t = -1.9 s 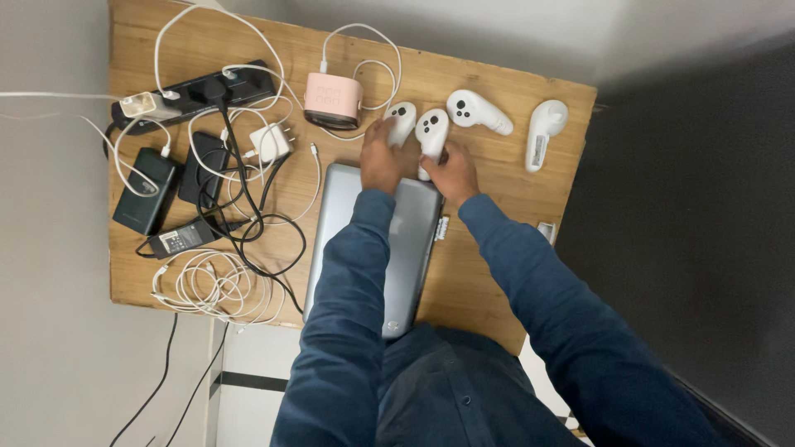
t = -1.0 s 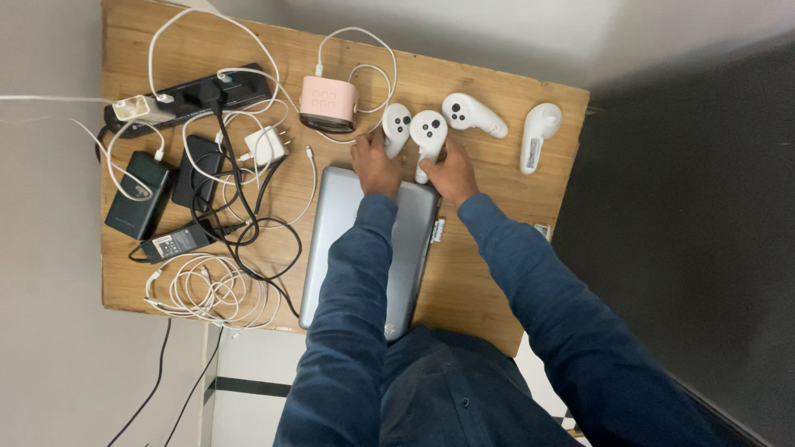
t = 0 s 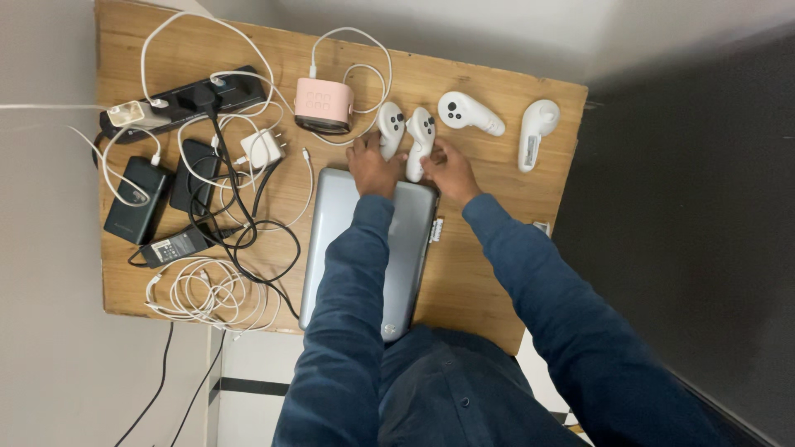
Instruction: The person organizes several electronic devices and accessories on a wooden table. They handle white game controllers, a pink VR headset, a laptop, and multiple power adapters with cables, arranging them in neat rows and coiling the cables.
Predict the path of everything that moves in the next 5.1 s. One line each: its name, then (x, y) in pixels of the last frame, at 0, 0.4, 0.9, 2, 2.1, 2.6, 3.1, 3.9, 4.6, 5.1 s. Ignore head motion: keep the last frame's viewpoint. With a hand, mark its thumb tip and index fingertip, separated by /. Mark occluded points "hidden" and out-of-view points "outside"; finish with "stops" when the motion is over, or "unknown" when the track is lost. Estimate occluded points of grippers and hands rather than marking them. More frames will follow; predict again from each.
white VR controller: (470, 113) (462, 111) (458, 121) (450, 145) stops
white AA battery: (439, 231) (439, 231) (439, 231) (439, 231) (439, 231) (439, 231) (439, 231) (440, 234) (446, 229) (464, 236)
left hand: (405, 159)/(378, 132) (398, 158)/(375, 131) (407, 162)/(382, 141) (422, 181)/(407, 158) (422, 181)/(407, 159) (425, 195)/(410, 172) (427, 224)/(412, 202) (419, 236)/(406, 214) (418, 242)/(405, 224) (456, 234)/(455, 225)
right hand: (423, 161)/(429, 141) (460, 138)/(467, 110) (466, 140)/(471, 105) (445, 160)/(456, 148) (443, 158)/(453, 148) (454, 169)/(468, 158) (447, 221)/(453, 195) (435, 242)/(437, 214) (440, 237)/(454, 207) (458, 257)/(471, 223)

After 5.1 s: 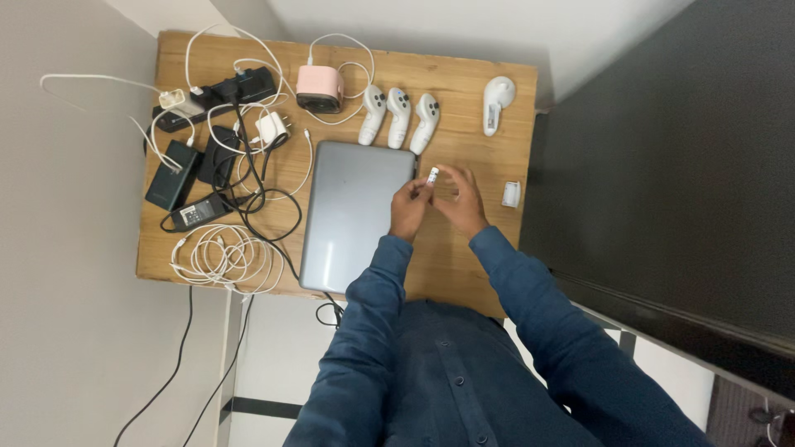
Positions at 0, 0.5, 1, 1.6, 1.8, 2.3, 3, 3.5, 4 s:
white AA battery: (432, 176) (445, 182) (455, 186) (456, 188) (460, 188) (454, 194) (444, 201) (432, 198) (441, 193)
white plastic battery holder: (512, 194) (512, 194) (510, 193) (502, 194) (488, 193) (465, 206) (454, 221) (435, 214) (425, 194)
left hand: (430, 185)/(430, 181) (442, 191)/(442, 188) (451, 193)/(454, 191) (452, 194)/(454, 191) (454, 195)/(456, 191) (449, 200)/(449, 192) (425, 196)/(432, 192) (417, 182)/(428, 181) (413, 183)/(419, 182)
right hand: (432, 201)/(438, 167) (463, 198)/(481, 171) (500, 198)/(516, 179) (505, 199)/(519, 178) (492, 193)/(497, 181) (475, 203)/(477, 199) (453, 219)/(454, 206) (434, 208)/(432, 193) (458, 185)/(448, 187)

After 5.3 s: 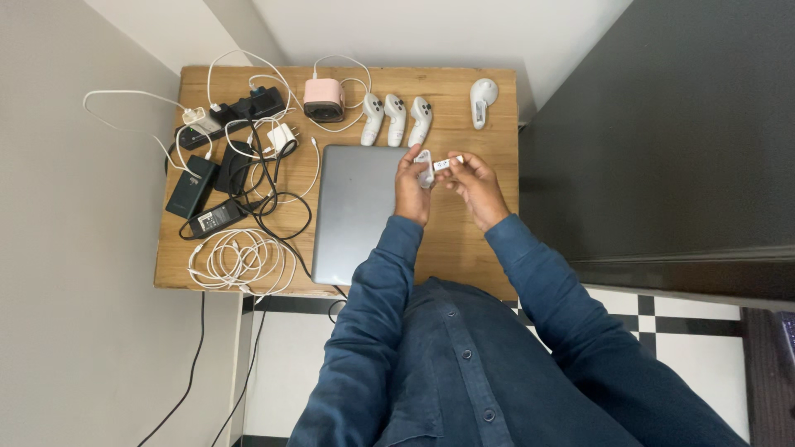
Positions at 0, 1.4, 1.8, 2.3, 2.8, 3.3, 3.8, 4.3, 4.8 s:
white AA battery: (447, 163) (462, 152) (463, 149) (455, 153) (450, 154) hidden hidden hidden (447, 164)
white plastic battery holder: (424, 169) (441, 154) (444, 155) (447, 155) (446, 156) (446, 160) stops
left hand: (422, 165)/(419, 147) (438, 157)/(429, 130) (439, 156)/(435, 135) (443, 157)/(440, 138) (445, 157)/(441, 138) (449, 162)/(447, 140) (446, 155)/(451, 141) (446, 157)/(450, 145) (454, 170)/(448, 143)
right hand: (455, 162)/(447, 158) (465, 152)/(471, 140) (465, 150)/(471, 134) (453, 154)/(464, 136) (453, 159)/(453, 141) (454, 158)/(450, 147) stops

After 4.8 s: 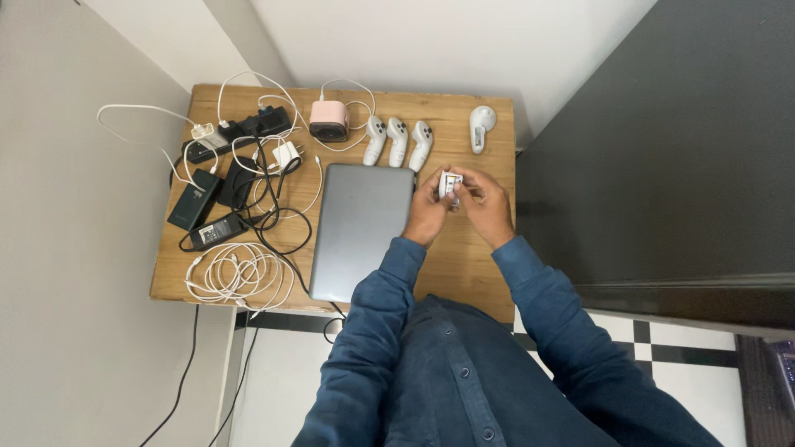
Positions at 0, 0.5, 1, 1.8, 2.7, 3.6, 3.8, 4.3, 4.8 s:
white AA battery: (450, 185) (450, 189) (446, 190) (433, 195) (404, 209) (407, 213) (407, 205) (404, 187) (407, 181)
white AA battery: hidden hidden hidden hidden (421, 211) (437, 205) (439, 193) (423, 187) (419, 178)
white plastic battery holder: (450, 186) (449, 190) (446, 191) (437, 195) (408, 209) (410, 213) (412, 205) (409, 186) (414, 182)
left hand: (455, 191)/(450, 165) (454, 191)/(445, 170) (452, 190)/(444, 172) (433, 206)/(426, 180) (409, 218)/(397, 198) (410, 222)/(400, 202) (411, 214)/(400, 195) (415, 196)/(397, 179) (416, 185)/(400, 167)
right hand: (456, 186)/(455, 169) (457, 188)/(457, 176) (455, 192)/(454, 180) (455, 196)/(453, 187) (424, 218)/(425, 202) (438, 205)/(439, 194) (442, 190)/(445, 179) (428, 194)/(434, 185) (428, 191)/(428, 178)

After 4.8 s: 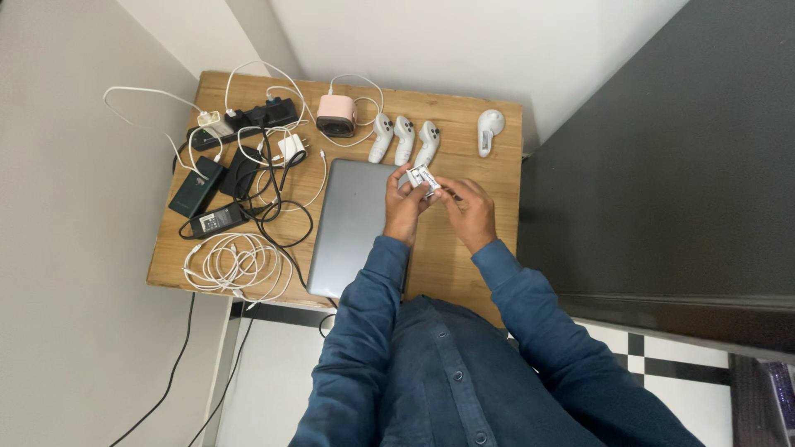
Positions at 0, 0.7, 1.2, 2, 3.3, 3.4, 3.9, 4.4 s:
white AA battery: (430, 179) (437, 175) (443, 177) (449, 181) hidden hidden hidden hidden
white plastic battery holder: (422, 181) (430, 177) (443, 181) (448, 183) (503, 173) (501, 170) (496, 157) (499, 164)
left hand: (425, 184)/(409, 166) (438, 186)/(422, 166) (441, 186)/(433, 171) (443, 179)/(430, 175) (463, 169)/(463, 167) (461, 166)/(463, 165) (460, 179)/(461, 176) (459, 180)/(463, 176)
right hand: (438, 192)/(439, 179) (442, 195)/(445, 173) (449, 189)/(448, 176) (455, 193)/(459, 173) (492, 158)/(495, 162) (484, 162)/(495, 168) (476, 153)/(492, 156) (480, 160)/(488, 164)

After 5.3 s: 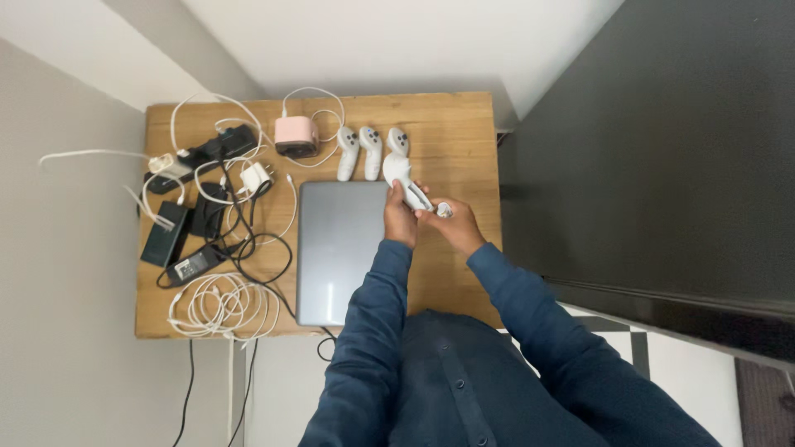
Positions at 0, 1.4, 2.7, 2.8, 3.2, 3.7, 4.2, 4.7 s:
white VR controller with battery slot: (404, 181) (399, 167) (395, 167) (396, 166) (404, 166) (413, 166) stops
white plastic battery holder: (443, 210) (424, 203) stops
left hand: (393, 182)/(408, 177) (388, 176)/(401, 159) (410, 184)/(405, 167) (412, 186)/(404, 165) (406, 180)/(413, 161) (395, 176)/(412, 158) stops
right hand: (420, 215)/(425, 210) (428, 193)/(429, 171) (429, 203)/(423, 181) (428, 194)/(431, 172) (431, 202)/(429, 180) (425, 202)/(424, 179) (431, 199)/(432, 175) (428, 201)/(426, 181)

